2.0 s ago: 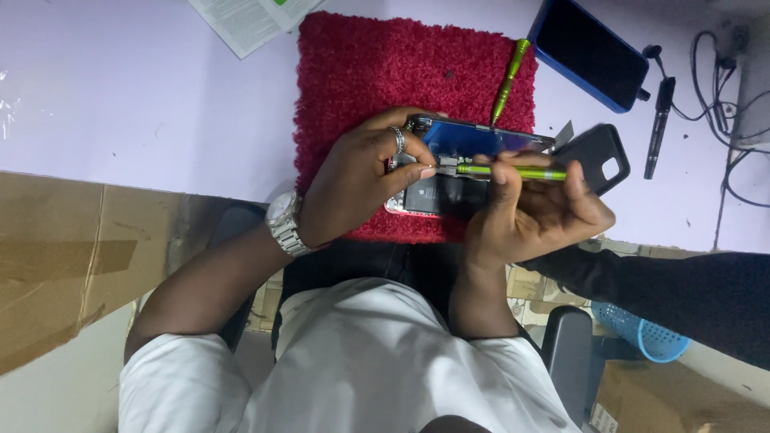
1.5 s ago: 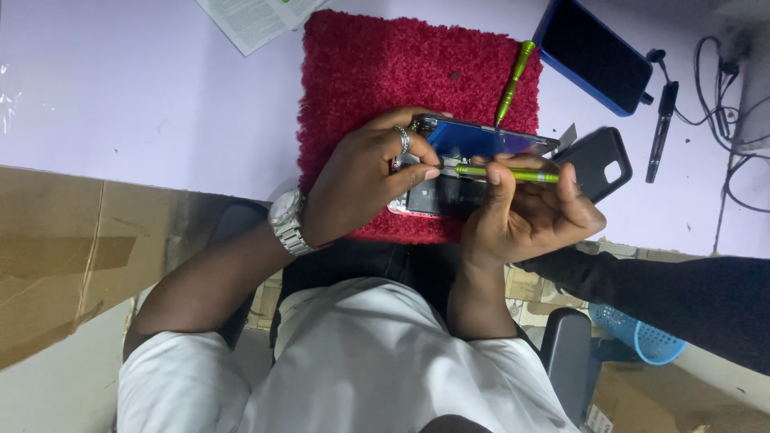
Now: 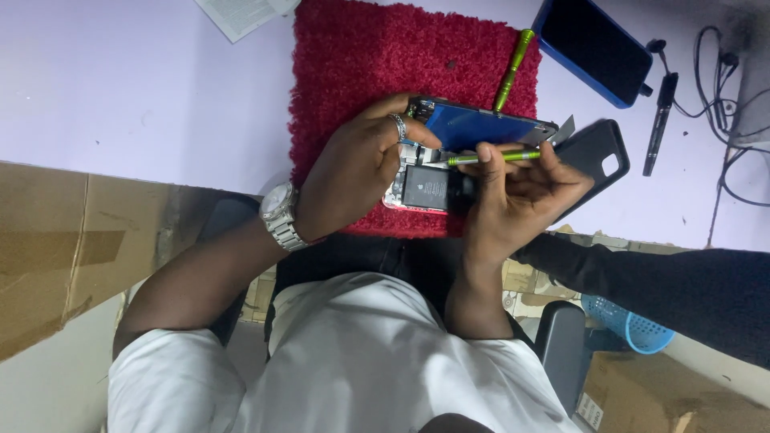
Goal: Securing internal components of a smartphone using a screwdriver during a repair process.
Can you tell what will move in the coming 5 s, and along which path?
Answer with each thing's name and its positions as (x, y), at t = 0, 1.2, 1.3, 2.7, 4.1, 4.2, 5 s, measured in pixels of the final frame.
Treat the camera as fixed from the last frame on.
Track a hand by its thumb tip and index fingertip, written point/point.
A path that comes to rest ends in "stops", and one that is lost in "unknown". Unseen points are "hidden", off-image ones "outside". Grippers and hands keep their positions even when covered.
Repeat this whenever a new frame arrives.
green precision screwdriver: (488, 158) (486, 157) (486, 159) (476, 168) hidden hidden hidden
opened red smartphone: (463, 159) (462, 159) (462, 160) (461, 159) (450, 165) stops
right hand: (486, 149)/(543, 157) (483, 149)/(540, 158) (484, 148)/(540, 158) (451, 161)/(511, 154) (451, 165)/(458, 154) (445, 171)/(471, 157) (461, 165)/(431, 145)

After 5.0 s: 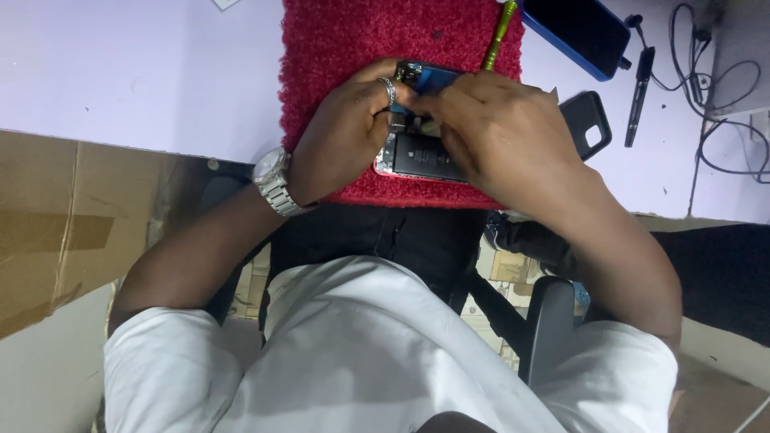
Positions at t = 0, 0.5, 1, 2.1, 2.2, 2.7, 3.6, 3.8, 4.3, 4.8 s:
green precision screwdriver: hidden (621, 137) (616, 144) (607, 146) (608, 146) (610, 147) (504, 132) stops
opened red smartphone: (433, 130) (444, 129) (442, 131) (450, 133) (451, 132) (451, 133) (451, 124) stops
left hand: (386, 112)/(413, 105) (388, 104)/(440, 69) (391, 104)/(416, 57) (404, 108)/(416, 59) (406, 106)/(417, 57) (405, 108)/(419, 59) (430, 139)/(427, 123) stops
right hand: (446, 122)/(416, 102) (642, 108)/(699, 98) (606, 148)/(683, 135) (590, 141)/(656, 145) (592, 139)/(657, 144) (600, 141)/(660, 147) (500, 135)/(567, 127) (496, 134)/(566, 128) stops

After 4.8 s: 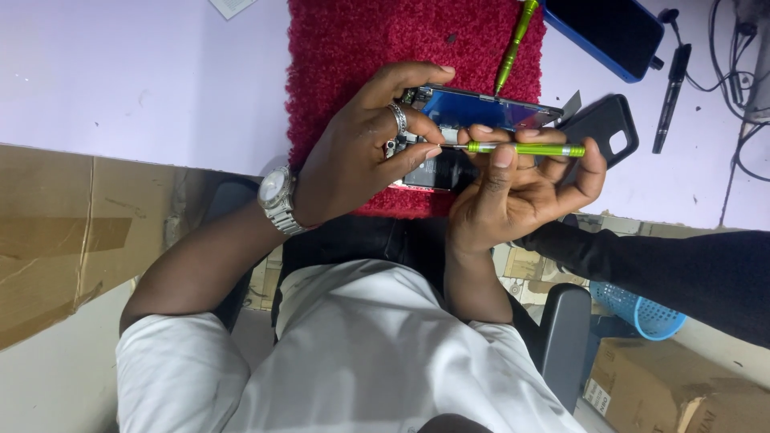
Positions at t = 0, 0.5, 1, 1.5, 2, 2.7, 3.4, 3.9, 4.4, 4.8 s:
green precision screwdriver: (520, 148) (519, 148) (520, 147) (496, 139) (483, 127) (488, 123) (488, 129) (487, 129) (477, 126) (457, 116)
opened red smartphone: (462, 140) (462, 138) (461, 138) (457, 132) (450, 127) (464, 127) (462, 133) (463, 133) (462, 134) (454, 132)
left hand: (439, 149)/(438, 140) (440, 149)/(441, 141) (436, 148)/(444, 132) (389, 104)/(432, 53) (392, 102)/(432, 57) (396, 99)/(438, 61) (400, 99)/(436, 69) (399, 98)/(437, 67) (398, 99)/(438, 69) (405, 95)/(438, 62)
right hand: (510, 150)/(586, 148) (511, 149)/(590, 147) (511, 147)/(588, 148) (481, 132)/(556, 148) (465, 119)/(532, 128) (467, 121)/(539, 119) (463, 127)/(534, 133) (461, 126)/(531, 132) (456, 126)/(519, 126) (467, 107)/(485, 104)

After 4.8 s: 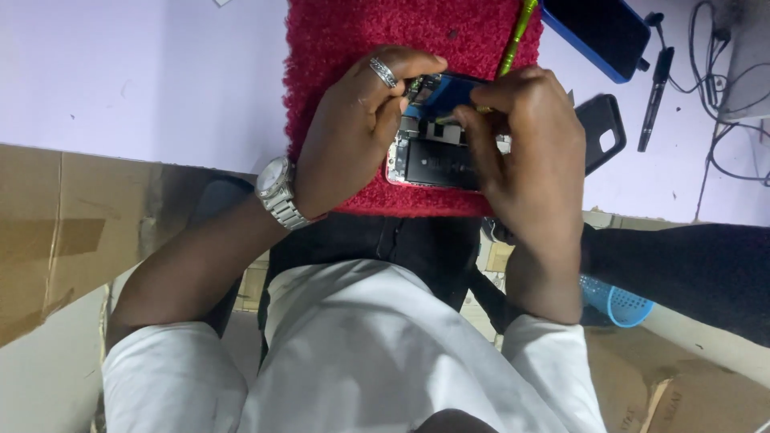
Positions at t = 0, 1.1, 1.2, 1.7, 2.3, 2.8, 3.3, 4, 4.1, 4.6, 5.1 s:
green precision screwdriver: (457, 117) hidden hidden (483, 118) (517, 113) (507, 115) (501, 113) (505, 127) (506, 126) (486, 151) (469, 144)
opened red smartphone: (452, 132) (454, 143) (454, 143) (462, 141) (467, 136) (462, 133) (460, 133) (468, 134) (469, 133) (469, 129) (463, 127)
left hand: (403, 94)/(437, 62) (409, 103)/(439, 72) (410, 104)/(439, 72) (420, 102)/(437, 70) (428, 113)/(438, 110) (436, 121)/(437, 113) (436, 123)/(436, 114) (436, 126)/(434, 119) (434, 125)/(435, 120) (429, 114)/(432, 112) (430, 118)/(440, 113)
right hand: (466, 107)/(486, 105) (460, 123)/(464, 110) (462, 118)/(465, 113) (504, 104)/(491, 106) (542, 91)/(539, 87) (534, 95)/(531, 92) (525, 96)/(524, 92) (531, 115)/(535, 114) (536, 113)/(537, 112) (487, 153)/(503, 161) (476, 152)/(487, 163)

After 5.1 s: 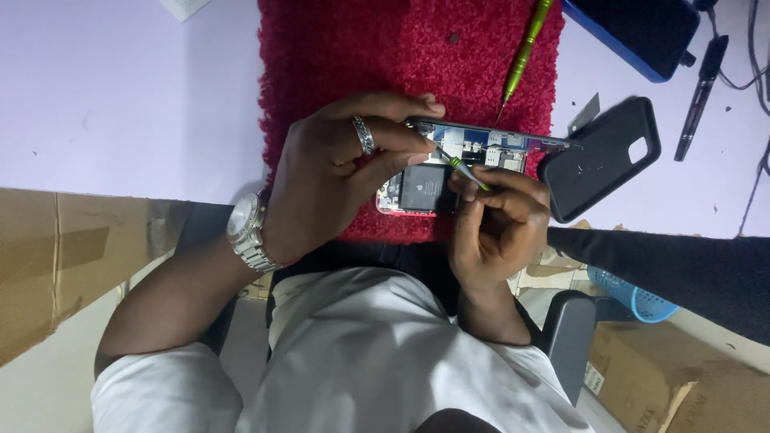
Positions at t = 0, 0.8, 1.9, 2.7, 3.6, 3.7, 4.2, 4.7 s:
green precision screwdriver: (469, 174) (474, 184) (476, 179) (481, 178) (493, 194) (499, 198) (486, 187) (587, 228)
left hand: (421, 151)/(433, 145) (419, 149)/(432, 141) (421, 152)/(433, 144) (420, 150)/(433, 144) (419, 161)/(429, 155) (416, 162)/(427, 158) (417, 163)/(425, 159) (421, 170)/(426, 159)
right hand: (477, 184)/(489, 197) (474, 186)/(490, 201) (476, 183)/(493, 189) (475, 179)/(500, 180) (489, 194)/(532, 213) (491, 193)/(544, 216) (481, 188)/(515, 196) (590, 222)/(661, 250)

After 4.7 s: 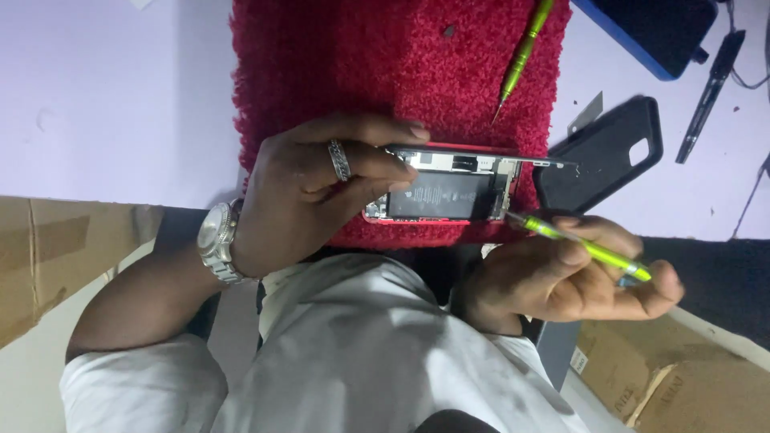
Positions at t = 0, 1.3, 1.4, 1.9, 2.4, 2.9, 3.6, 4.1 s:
green precision screwdriver: (580, 244) (533, 209) (531, 208) (521, 202) (516, 199) (535, 217) (494, 223) (490, 229)
opened red smartphone: (448, 184) (443, 179) (446, 177) (432, 175) (426, 179) (429, 182) (429, 189) (430, 191)
left hand: (406, 183)/(411, 174) (402, 179)/(408, 175) (400, 181)/(408, 175) (398, 175)/(409, 175) (391, 174)/(406, 174) (401, 180)/(409, 171) stops
right hand: (584, 238)/(655, 274) (533, 202)/(600, 239) (531, 203)/(595, 240) (524, 201)/(583, 231) (522, 204)/(579, 224) (539, 222)/(612, 254) (494, 232)/(566, 269) (490, 230)/(562, 268)

